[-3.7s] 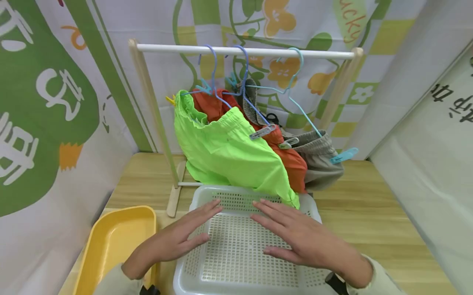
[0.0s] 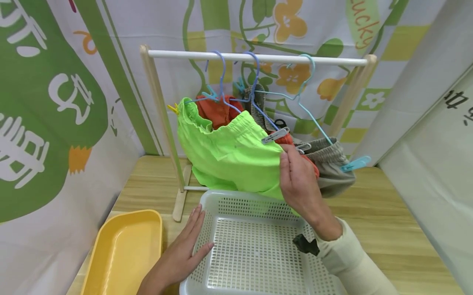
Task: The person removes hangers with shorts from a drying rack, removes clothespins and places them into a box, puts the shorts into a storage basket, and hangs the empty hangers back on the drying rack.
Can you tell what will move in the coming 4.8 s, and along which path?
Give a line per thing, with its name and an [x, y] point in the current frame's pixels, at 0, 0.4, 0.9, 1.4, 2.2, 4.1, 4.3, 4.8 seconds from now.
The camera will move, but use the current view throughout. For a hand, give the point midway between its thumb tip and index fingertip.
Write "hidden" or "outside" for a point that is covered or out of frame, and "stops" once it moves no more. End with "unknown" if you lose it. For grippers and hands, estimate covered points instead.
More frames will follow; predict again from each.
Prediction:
neon green shorts: [231, 154] [232, 154] [240, 154] [251, 160] [273, 176] [276, 225] [281, 230] [278, 232]
blue wire hanger: [222, 103] [221, 100] [230, 92] [242, 101] [267, 127] [284, 157] [287, 165] [282, 177]
yellow clothespin: [173, 108] [171, 108] [172, 99] [175, 107] [174, 134] [177, 173] [181, 180] [178, 190]
gray clothespin: [276, 135] [277, 131] [287, 126] [309, 136] [354, 158] [369, 181] [368, 186] [360, 196]
right hand: [281, 151] [284, 146] [294, 143] [315, 153] [360, 175] [372, 195] [372, 200] [363, 209]

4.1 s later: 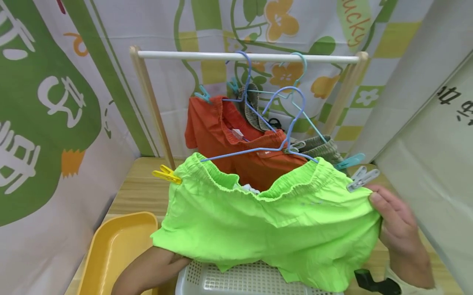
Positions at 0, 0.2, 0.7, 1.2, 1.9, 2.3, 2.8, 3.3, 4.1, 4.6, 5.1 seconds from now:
neon green shorts: [270, 225] [275, 230] [272, 232] [269, 236] [271, 243] stops
blue wire hanger: [277, 157] [280, 164] [275, 177] [274, 189] [269, 200] stops
yellow clothespin: [168, 175] [172, 182] [169, 192] [172, 197] [193, 211] [189, 212] [192, 214] [191, 215] [178, 213] [154, 220] [154, 235]
gray clothespin: [362, 179] [361, 184] [353, 194] [345, 204] [343, 208] stops
right hand: [366, 193] [365, 197] [357, 206] [349, 217] [349, 221] stops

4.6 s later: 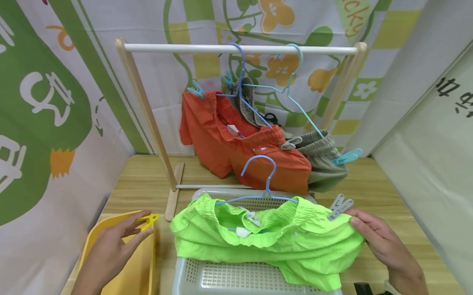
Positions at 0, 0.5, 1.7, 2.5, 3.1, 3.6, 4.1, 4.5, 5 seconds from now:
neon green shorts: [268, 243] [267, 242] [268, 243] [267, 245] [275, 255] [273, 246] stops
blue wire hanger: [265, 202] [265, 201] [264, 202] [254, 207] [250, 195] stops
yellow clothespin: [149, 220] [149, 234] hidden hidden hidden hidden hidden hidden hidden
gray clothespin: [339, 206] [339, 207] [338, 208] [332, 211] [328, 207] [328, 204] [328, 205] [330, 206] [332, 210]
left hand: [158, 218] [160, 231] [191, 213] [216, 227] [309, 222] [330, 206] [337, 212] [344, 214] [347, 211]
right hand: [347, 219] [346, 219] [346, 221] [340, 225] [338, 222] [335, 222] [334, 216] stops

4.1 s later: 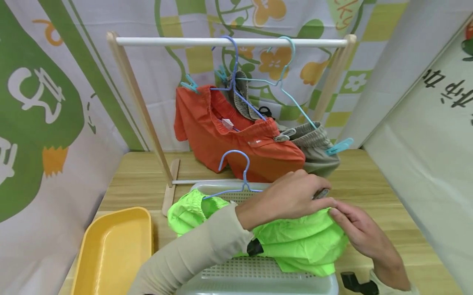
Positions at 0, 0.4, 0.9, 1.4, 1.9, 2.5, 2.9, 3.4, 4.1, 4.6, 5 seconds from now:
neon green shorts: [270, 236] [270, 236] [271, 236] [270, 242] [264, 244] [262, 236] stops
gray clothespin: [321, 194] [323, 196] [325, 199] [328, 203] [291, 210] [234, 220] [199, 218] [158, 214] [140, 234] [144, 255] hidden
left hand: [329, 201] [336, 203] [339, 200] [339, 206] [305, 214] [247, 221] [211, 219] [169, 212] [154, 232] [154, 230] [179, 212]

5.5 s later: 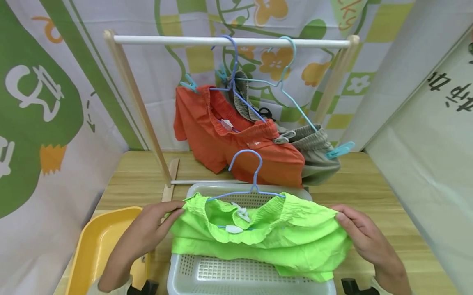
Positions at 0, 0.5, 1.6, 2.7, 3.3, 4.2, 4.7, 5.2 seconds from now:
blue wire hanger: [253, 198] [250, 200] [245, 197] [232, 178] [251, 195] [258, 217] [259, 218] [266, 217]
left hand: [191, 209] [213, 207] [216, 198] [190, 188] [211, 198] [227, 209] [228, 210] [224, 211]
right hand: [333, 215] [331, 214] [332, 212] [341, 206] [320, 212] [319, 220] [319, 225] [333, 220]

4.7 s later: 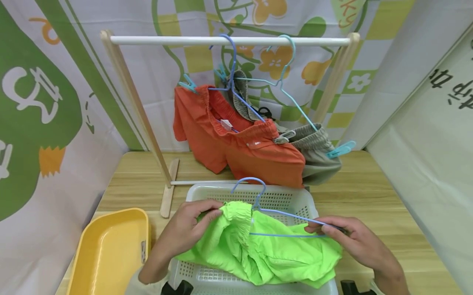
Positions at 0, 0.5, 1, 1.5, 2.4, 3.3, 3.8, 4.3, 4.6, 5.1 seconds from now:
blue wire hanger: [259, 219] [267, 218] [284, 215] [297, 211] [311, 202] [293, 206] [286, 204] [284, 208] [285, 208] [356, 168]
left hand: [228, 211] [224, 212] [216, 218] [205, 221] [205, 219] [203, 199] [205, 202] [203, 204] [203, 206] [198, 211]
right hand: [321, 225] [334, 220] [353, 216] [367, 217] [386, 216] [363, 216] [355, 215] [352, 218] [355, 217] [405, 211]

